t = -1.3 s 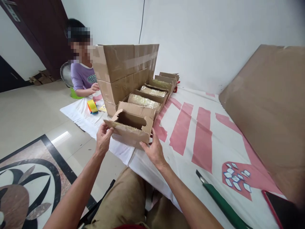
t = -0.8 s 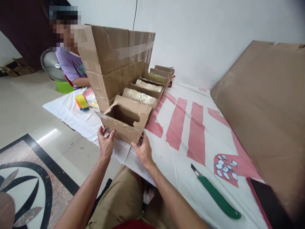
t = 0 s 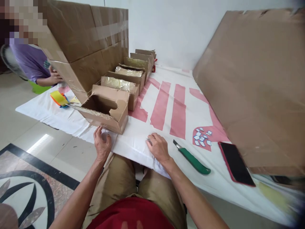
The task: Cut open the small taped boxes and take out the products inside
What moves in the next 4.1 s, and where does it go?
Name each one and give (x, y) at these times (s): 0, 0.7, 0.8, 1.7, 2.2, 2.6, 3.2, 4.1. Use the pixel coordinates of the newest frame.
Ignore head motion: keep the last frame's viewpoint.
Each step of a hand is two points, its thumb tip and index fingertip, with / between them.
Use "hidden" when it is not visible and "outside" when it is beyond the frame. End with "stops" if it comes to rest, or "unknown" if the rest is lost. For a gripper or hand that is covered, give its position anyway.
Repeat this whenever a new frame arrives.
left hand: (107, 135)/(102, 126) (108, 136)/(104, 128) (108, 136)/(104, 128) (108, 136)/(106, 129) (108, 135)/(105, 126) (109, 132)/(102, 121) (111, 132)/(105, 120) (87, 122)/(88, 116)
right hand: (148, 140)/(146, 139) (196, 141)/(194, 145) (207, 146)/(207, 152) (211, 148)/(208, 145) (186, 147)/(185, 146) (131, 137)/(129, 133) (125, 133)/(124, 127) (127, 134)/(126, 133)

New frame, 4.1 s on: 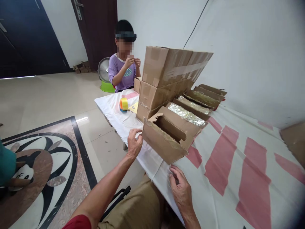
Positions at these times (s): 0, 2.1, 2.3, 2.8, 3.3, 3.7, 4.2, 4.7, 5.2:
yellow dotted card: (134, 108) (136, 108) (133, 110) (126, 115) (119, 121) (119, 122) (116, 126) (116, 129) (114, 137)
left hand: (139, 137)/(142, 132) (135, 107)/(133, 108) unknown

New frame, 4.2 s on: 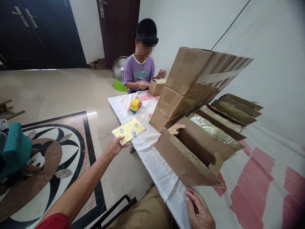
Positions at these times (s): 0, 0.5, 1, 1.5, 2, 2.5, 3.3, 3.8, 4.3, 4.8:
yellow dotted card: (129, 131) (128, 134) (125, 143) (126, 160) (154, 209) outside outside outside outside outside
left hand: (125, 137)/(124, 131) (122, 141)/(121, 134) (117, 152)/(117, 143) (113, 170)/(115, 163) (139, 209)/(139, 195) outside outside outside outside outside
right hand: (188, 197)/(184, 192) (186, 194)/(183, 190) (179, 200)/(176, 194) (157, 177)/(154, 170) outside/(189, 228) outside unknown

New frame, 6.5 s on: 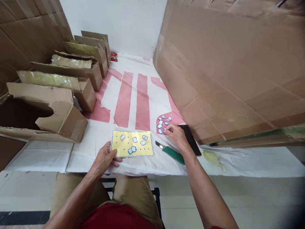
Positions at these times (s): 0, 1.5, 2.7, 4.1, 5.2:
right hand: (165, 130)/(165, 131) (156, 127)/(156, 130) (163, 130)/(159, 128) (158, 120)/(157, 121) (156, 119)/(154, 121)

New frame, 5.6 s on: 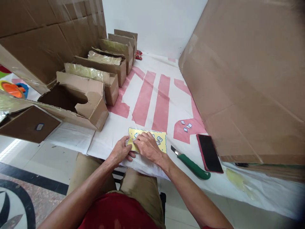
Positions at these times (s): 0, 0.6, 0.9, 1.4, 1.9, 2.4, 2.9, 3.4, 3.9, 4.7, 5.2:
small blue-edged white label: (190, 126) (190, 126) (190, 126) (190, 126) (190, 126) (190, 126) (190, 126) (190, 126) (190, 126) (192, 127) (149, 134)
right hand: (136, 143)/(136, 146) (180, 121)/(182, 118) (172, 122)/(169, 123) (152, 139)/(148, 138) (188, 129)/(183, 129) (149, 143)/(148, 147) (189, 130)/(183, 128) (183, 129)/(179, 129) (133, 137)/(131, 139) (193, 129)/(189, 127) (151, 135)/(148, 136)

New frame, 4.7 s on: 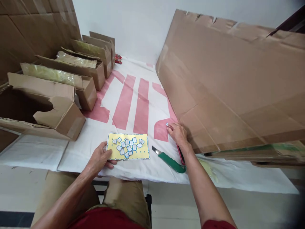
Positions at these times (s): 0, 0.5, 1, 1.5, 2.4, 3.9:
yellow dotted card: (127, 146) (124, 145) (126, 145) (126, 143) (130, 147) (40, 179)
small blue-edged white label: (142, 141) (142, 141) (142, 141) (142, 141) (142, 141) (80, 149)
small blue-edged white label: (168, 125) (128, 137) hidden hidden hidden hidden
left hand: (114, 151)/(112, 144) (110, 152)/(112, 143) (108, 151)/(113, 142) (109, 151)/(113, 141) (116, 153)/(118, 145) outside/(8, 193)
right hand: (169, 127)/(166, 126) (130, 137)/(128, 139) (118, 150)/(113, 151) (118, 144)/(114, 146) (149, 138)/(145, 137) (82, 135)/(91, 133)

